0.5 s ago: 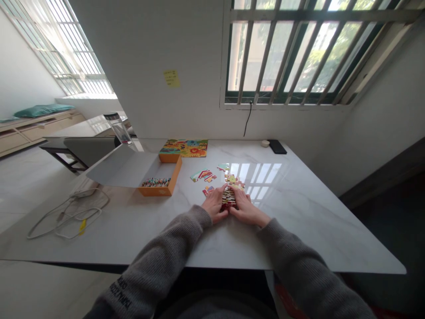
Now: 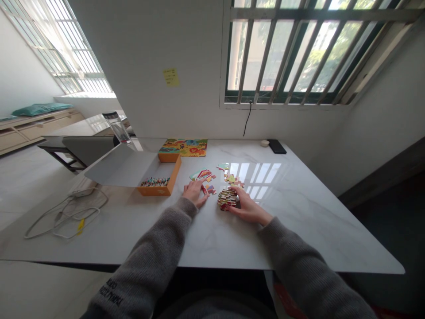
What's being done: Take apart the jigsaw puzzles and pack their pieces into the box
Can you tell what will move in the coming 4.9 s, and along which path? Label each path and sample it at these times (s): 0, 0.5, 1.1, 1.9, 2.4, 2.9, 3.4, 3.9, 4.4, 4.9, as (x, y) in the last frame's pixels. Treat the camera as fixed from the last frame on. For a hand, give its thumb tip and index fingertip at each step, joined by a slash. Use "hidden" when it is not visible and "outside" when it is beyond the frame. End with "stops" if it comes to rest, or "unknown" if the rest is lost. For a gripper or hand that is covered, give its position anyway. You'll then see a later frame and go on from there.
teal and red puzzle piece: (195, 176) (195, 176) (195, 176) (195, 176) (195, 176) (195, 176) (195, 178) (196, 180) (226, 211) (220, 206)
left hand: (207, 195)/(206, 178) (215, 195)/(214, 193) (229, 211)/(227, 188) (228, 210)/(229, 185) (225, 211)/(228, 184) (223, 212)/(225, 183) (199, 180)/(199, 173) (199, 185)/(201, 178) (226, 209)/(221, 211) (222, 210)/(217, 209)
right hand: (228, 208)/(227, 189) (230, 205)/(230, 187) (230, 206)/(229, 187) (231, 196)/(228, 183) (232, 193)/(229, 179) (230, 208)/(228, 182) (231, 209)/(225, 187) (232, 210)/(225, 187) (233, 204)/(229, 183) (233, 204)/(229, 183)

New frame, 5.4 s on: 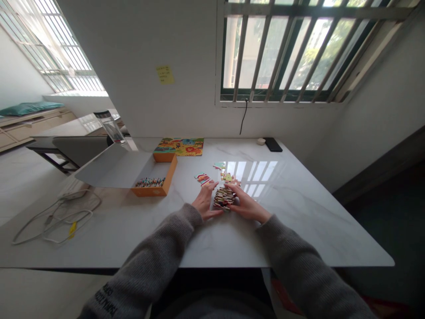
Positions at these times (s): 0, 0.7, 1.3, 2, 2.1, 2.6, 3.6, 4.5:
stack of puzzle pieces: (224, 198) (219, 200) (217, 198) (217, 197) (216, 196) (214, 197) (220, 194) (221, 194)
orange and green puzzle piece: hidden (235, 184) (223, 206) hidden hidden hidden hidden hidden
yellow puzzle piece: (228, 177) (228, 177) (228, 177) (228, 178) (228, 177) (221, 193) hidden hidden
left hand: (222, 211)/(219, 185) (219, 211)/(219, 184) (220, 219)/(218, 182) (217, 209)/(217, 182) (216, 207)/(217, 181) (217, 214)/(215, 181) (223, 212)/(218, 179) (201, 179)/(200, 172)
right hand: (229, 206)/(223, 184) (236, 188)/(237, 180) (226, 202)/(229, 202) (233, 179)/(236, 173) (233, 179)/(236, 175) (227, 190)/(230, 192) (221, 205)/(219, 180) (223, 205)/(220, 183)

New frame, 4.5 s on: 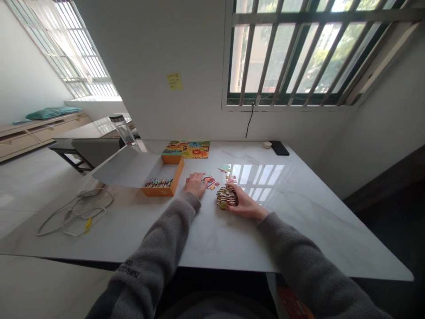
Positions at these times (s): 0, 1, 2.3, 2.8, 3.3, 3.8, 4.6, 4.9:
stack of puzzle pieces: (226, 197) (234, 190) (225, 197) (224, 197) (218, 194) (218, 196) (217, 200) (217, 200)
red striped puzzle piece: (207, 180) (228, 201) hidden hidden hidden hidden hidden hidden
yellow and red puzzle piece: (231, 179) (231, 179) (231, 179) (230, 179) (234, 186) (226, 202) hidden hidden
light green puzzle piece: (225, 168) (225, 168) (225, 168) (225, 168) (225, 168) (225, 168) (224, 169) (227, 177)
left hand: (207, 181)/(206, 174) (226, 202)/(225, 204) (228, 211)/(224, 183) (224, 208)/(222, 183) (220, 204)/(217, 180) (221, 214)/(216, 179) (219, 213)/(219, 184) (218, 212)/(219, 184)
right hand: (228, 208)/(225, 185) (234, 199)/(233, 179) (229, 194)/(224, 183) (233, 180)/(234, 177) (235, 187)/(234, 178) (226, 201)/(228, 202) (225, 172)/(225, 170) (225, 182)/(227, 176)

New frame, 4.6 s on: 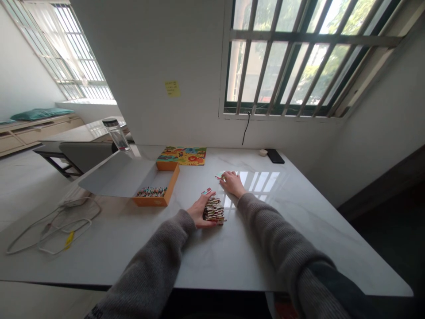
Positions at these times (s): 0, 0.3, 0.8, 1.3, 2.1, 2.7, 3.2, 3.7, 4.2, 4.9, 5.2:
stack of puzzle pieces: (214, 210) (213, 210) (212, 207) (216, 208) (225, 211) (236, 199) (228, 209) (227, 211) (225, 208) (226, 212) (224, 213)
orange multicolored puzzle piece: (206, 192) (206, 192) (206, 192) (206, 192) (209, 194) (223, 207) hidden hidden hidden hidden hidden
light green puzzle piece: (221, 176) (224, 186) (227, 195) hidden hidden hidden hidden hidden hidden hidden hidden
left hand: (215, 224)/(216, 193) (215, 223)/(216, 192) (216, 219)/(212, 188) (220, 221)/(216, 189) (209, 198)/(209, 189) (219, 205)/(223, 199) (225, 219)/(228, 194) (227, 220)/(224, 191) (229, 222)/(223, 189) (210, 212)/(213, 190) (175, 191)/(172, 179)
right hand: (222, 180)/(222, 178) (222, 190)/(224, 183) (232, 193)/(234, 200) (225, 219)/(225, 205) (228, 221)/(223, 194) (235, 207)/(236, 183) (230, 216)/(225, 191) (232, 214)/(223, 196) (226, 209)/(224, 190) (224, 221)/(222, 194) (224, 220)/(221, 196)

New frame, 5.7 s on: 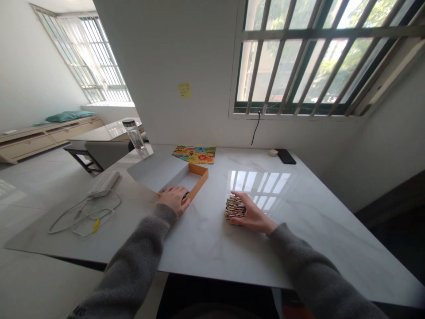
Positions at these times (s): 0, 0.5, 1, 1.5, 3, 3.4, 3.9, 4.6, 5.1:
stack of puzzle pieces: (234, 208) (216, 193) (208, 207) (210, 203) (254, 171) stops
orange puzzle box: (185, 184) (204, 212) (205, 211) (207, 210) (248, 189) (254, 180) (258, 175) stops
left hand: (189, 199)/(189, 195) (199, 232)/(207, 225) (195, 230)/(200, 218) (196, 229)/(196, 207) (212, 227)/(215, 206) (213, 228)/(216, 214) (201, 210)/(205, 198) (173, 170)/(169, 164) (172, 162)/(167, 159)
right hand: (233, 220)/(231, 193) (213, 209)/(210, 179) (211, 218)/(197, 198) (209, 200)/(212, 186) (251, 198)/(251, 180) (260, 189)/(257, 179) (257, 184)/(254, 172) (208, 176)/(212, 170) (209, 167)/(212, 162)

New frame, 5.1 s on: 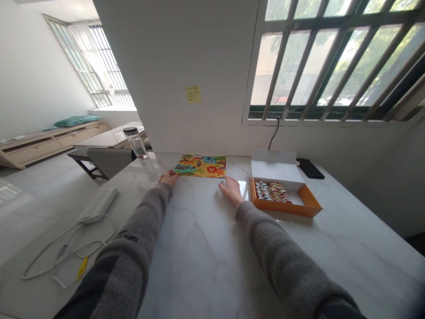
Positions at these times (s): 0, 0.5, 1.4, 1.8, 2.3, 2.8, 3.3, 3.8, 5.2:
orange puzzle box: (285, 198) (285, 198) (285, 198) (285, 198) (285, 198) (285, 198) (285, 198) (283, 199) (256, 201)
assembled animal jigsaw puzzle: (201, 166) (200, 170) (202, 221) (204, 239) (202, 235) (209, 272) (256, 272) (259, 276) (254, 272)
left hand: (177, 175)/(172, 171) (177, 179)/(171, 177) (158, 233)/(152, 225) (154, 245)/(150, 235) (173, 208)/(167, 206) (176, 231)/(172, 226) (212, 234)/(207, 230) (210, 229)/(208, 222) (216, 217)/(210, 213)
right hand: (221, 183)/(223, 176) (223, 184)/(220, 182) (252, 273)/(241, 252) (265, 301)/(252, 275) (245, 223)/(241, 216) (267, 254)/(258, 249) (300, 245)/(292, 238) (314, 205)/(305, 204) (247, 268)/(236, 251)

